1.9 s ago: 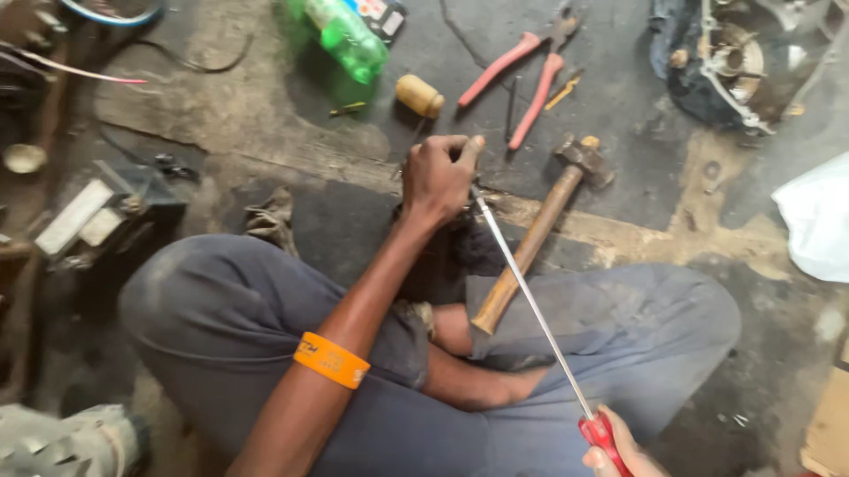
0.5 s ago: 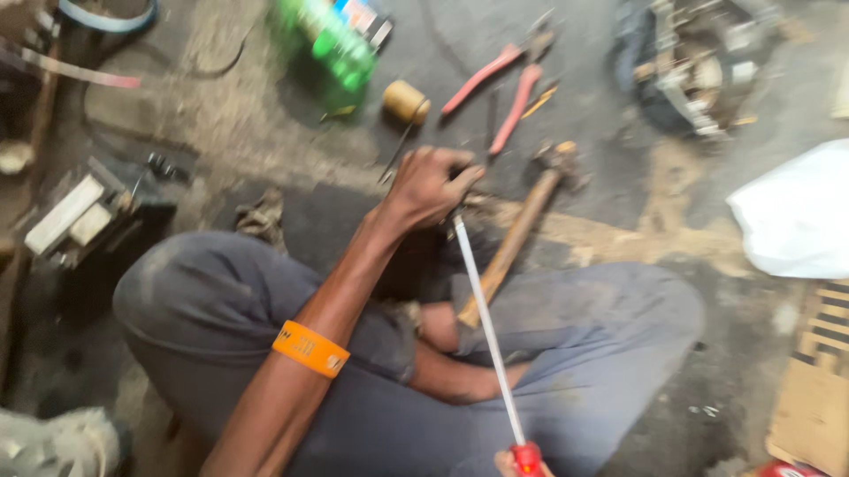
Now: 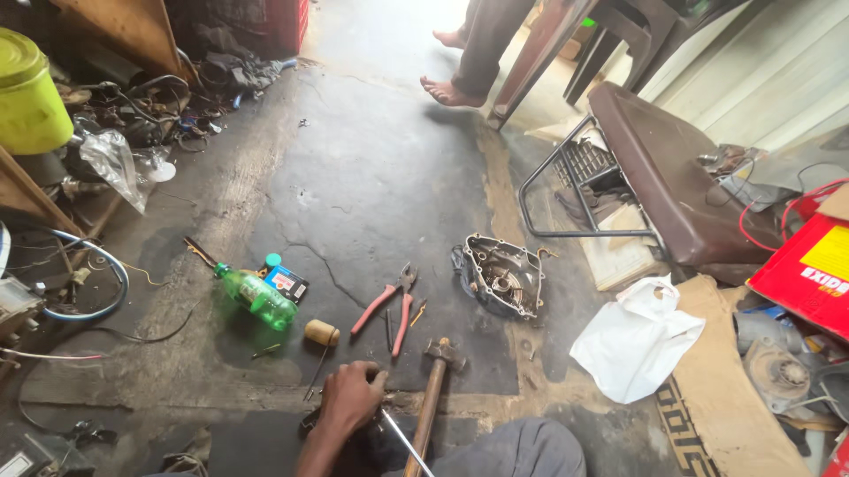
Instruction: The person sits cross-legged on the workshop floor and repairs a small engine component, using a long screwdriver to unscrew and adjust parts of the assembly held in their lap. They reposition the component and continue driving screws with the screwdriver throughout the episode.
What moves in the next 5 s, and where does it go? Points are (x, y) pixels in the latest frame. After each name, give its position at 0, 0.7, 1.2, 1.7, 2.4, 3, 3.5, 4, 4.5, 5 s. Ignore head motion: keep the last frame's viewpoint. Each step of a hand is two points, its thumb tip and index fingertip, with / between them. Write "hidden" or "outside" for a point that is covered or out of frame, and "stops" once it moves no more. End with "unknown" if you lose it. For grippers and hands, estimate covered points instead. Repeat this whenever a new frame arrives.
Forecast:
long red-handled screwdriver: outside outside outside (463, 427) (339, 346) stops
small black and metal engine component: (348, 427) (387, 424) (383, 414) (360, 395) (367, 446) (387, 421) (378, 411) (385, 413) (394, 403) (402, 397)
left hand: (384, 373)/(376, 369) (392, 375)/(390, 375) (400, 375)/(396, 371) (359, 328)/(357, 343) (358, 363)/(368, 393) (371, 377)/(376, 390) (365, 359)/(377, 384) (375, 361)/(380, 378) (400, 389)/(389, 357) (397, 424)/(410, 368)

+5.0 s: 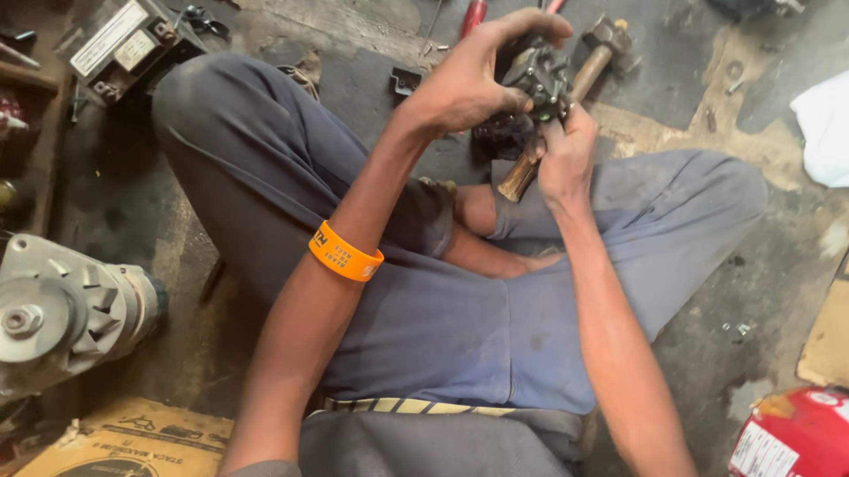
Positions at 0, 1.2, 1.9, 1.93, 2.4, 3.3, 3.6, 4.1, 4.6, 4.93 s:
small black and metal engine component: (537, 82) (534, 89) (496, 96) (497, 86) (483, 99) (482, 87) (475, 111) (485, 141) (522, 157) (517, 169)
left hand: (523, 109)/(566, 36) (545, 60)/(534, 21) (496, 64)/(477, 47) (496, 62)/(475, 48) (486, 72)/(482, 68) (467, 20)/(485, 38) (476, 49)/(490, 53) (479, 113)/(493, 90) (527, 120)/(541, 130) (550, 149)/(539, 156)
right hand: (542, 111)/(530, 110) (554, 113)/(543, 119) (537, 120)/(533, 117) (535, 120)/(534, 117) (517, 133)/(522, 119) (512, 119)/(516, 106) (511, 132)/(509, 115) (509, 133)/(501, 134) (550, 148)/(537, 135) (537, 142)/(529, 130)

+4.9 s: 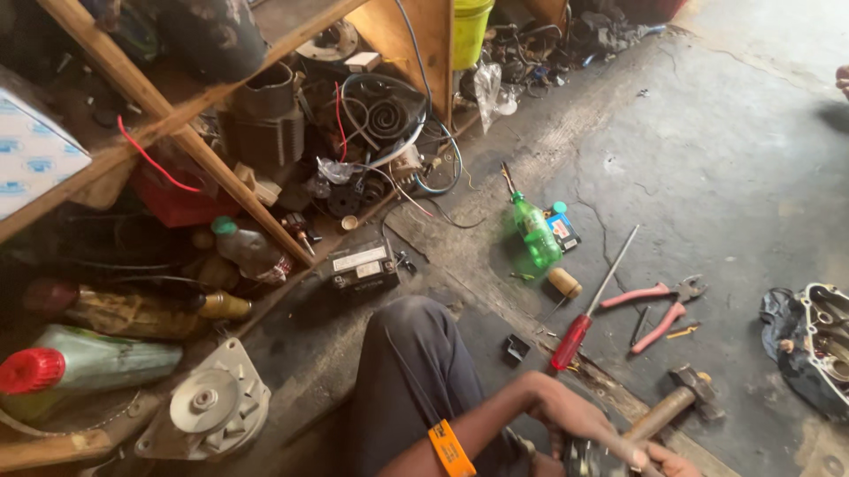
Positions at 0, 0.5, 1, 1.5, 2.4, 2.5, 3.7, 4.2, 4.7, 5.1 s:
long red-handled screwdriver: (593, 302) (593, 302) (593, 302) (593, 302) (601, 292) (606, 296) outside outside outside outside
small black and metal engine component: (590, 457) (590, 461) hidden hidden (532, 292) (541, 304) (564, 348) stops
left hand: (629, 454)/(616, 455) outside/(594, 451) (631, 314)/(638, 286) (652, 345)/(667, 308) (530, 273)/(537, 252) (552, 296)/(549, 268) (580, 366)/(589, 318) stops
right hand: (616, 439)/(609, 421) (603, 447)/(592, 440) (520, 268)/(514, 266) (593, 309)/(585, 311) (552, 324)/(587, 319) (557, 318)/(594, 313) outside outside outside outside

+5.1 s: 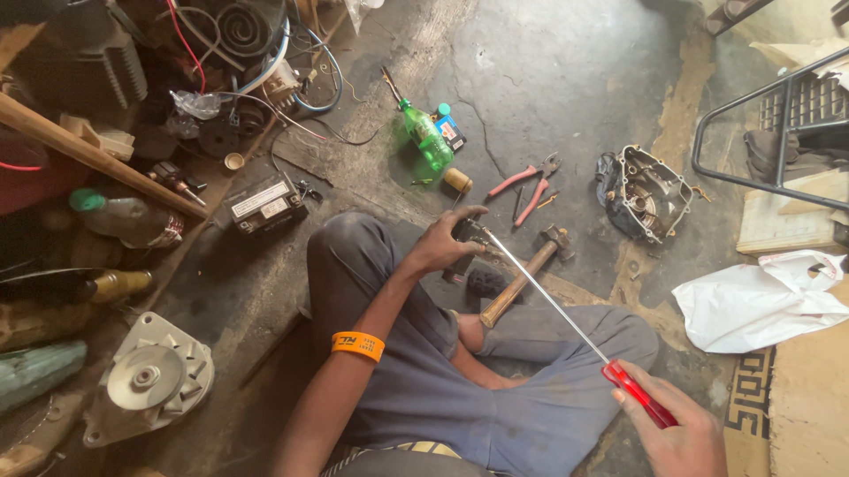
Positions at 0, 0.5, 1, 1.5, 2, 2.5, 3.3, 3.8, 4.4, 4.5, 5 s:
long red-handled screwdriver: (577, 330) (579, 334) (576, 333) (570, 337) (535, 343) (526, 346) (522, 348) (520, 350) (521, 370) stops
small black and metal engine component: (467, 236) (466, 237) (466, 238) (463, 242) (449, 247) (438, 257) (442, 256) (442, 257) (441, 269) stops
left hand: (480, 252)/(483, 211) (478, 253)/(481, 213) (479, 255)/(481, 215) (470, 263)/(467, 211) (447, 268)/(448, 226) (439, 268)/(442, 227) (443, 270)/(445, 231) (445, 275)/(446, 233) (436, 288)/(442, 245) stops
right hand: (619, 396)/(624, 362) (619, 396)/(623, 362) (619, 398)/(624, 365) (614, 404)/(629, 376) (574, 406)/(590, 399) (565, 406)/(584, 400) (564, 413)/(576, 410) (566, 422)/(578, 417) (561, 440)/(563, 434) (565, 441)/(580, 425) (566, 434)/(570, 431)

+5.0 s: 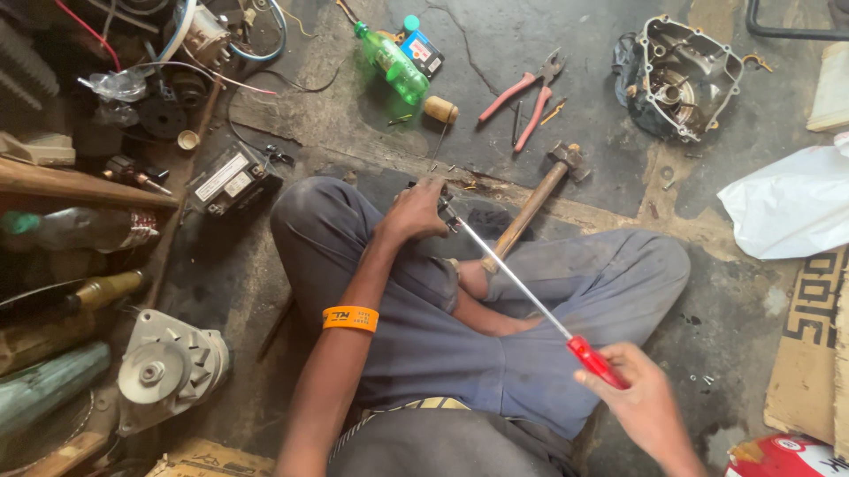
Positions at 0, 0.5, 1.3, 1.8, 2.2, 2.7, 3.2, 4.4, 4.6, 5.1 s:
long red-handled screwdriver: (540, 305) (542, 312) (545, 305) (549, 314) (542, 315) (550, 309) (545, 320) (516, 303) (521, 307) (523, 300)
small black and metal engine component: (446, 212) (445, 213) (448, 216) (449, 217) (449, 215) (452, 217) (451, 219) (436, 218) (435, 220) (434, 227)
left hand: (445, 233)/(441, 185) (445, 230)/(444, 184) (443, 229)/(461, 194) (444, 232)/(461, 211) (443, 229)/(463, 209) (445, 231)/(464, 211) (444, 234)/(467, 217) (444, 228)/(451, 210) (436, 233)/(450, 217) (432, 238)/(445, 221)
right hand: (590, 368)/(596, 363) (596, 355)/(574, 371) (589, 367)/(610, 357) (588, 366)/(583, 366) (597, 358)/(585, 366) (592, 371)/(606, 351) (583, 380)/(572, 375) (559, 357)/(559, 332) (573, 347)/(549, 348) (567, 355)/(575, 336)

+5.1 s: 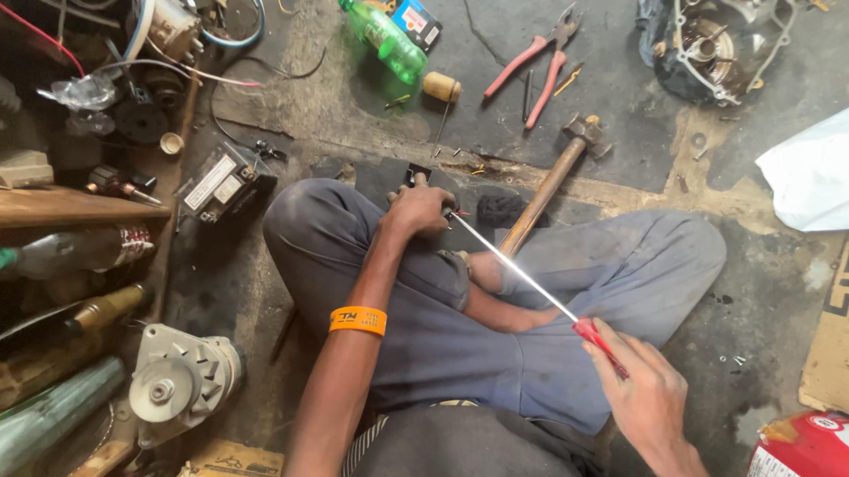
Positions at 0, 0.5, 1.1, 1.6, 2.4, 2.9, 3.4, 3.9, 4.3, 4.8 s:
long red-handled screwdriver: (540, 289) (525, 304) (530, 305) (543, 315) (540, 291) (537, 294) (533, 297) (538, 291) stops
small black and metal engine component: (442, 212) (432, 217) (438, 224) (443, 221) (449, 192) (445, 195) stops
left hand: (440, 225)/(453, 205) (432, 229)/(449, 211) (429, 237)/(453, 218) (438, 240)/(458, 213) (443, 216)/(459, 173) (442, 220)/(454, 177) stops
right hand: (588, 347)/(596, 326) (570, 361)/(567, 354) (582, 372)/(581, 336) (605, 354)/(576, 352) (588, 350)/(589, 317) (579, 348)/(584, 318) (576, 351)/(583, 320) (589, 340)/(585, 325) (589, 346)/(605, 326) (590, 347)/(605, 331)

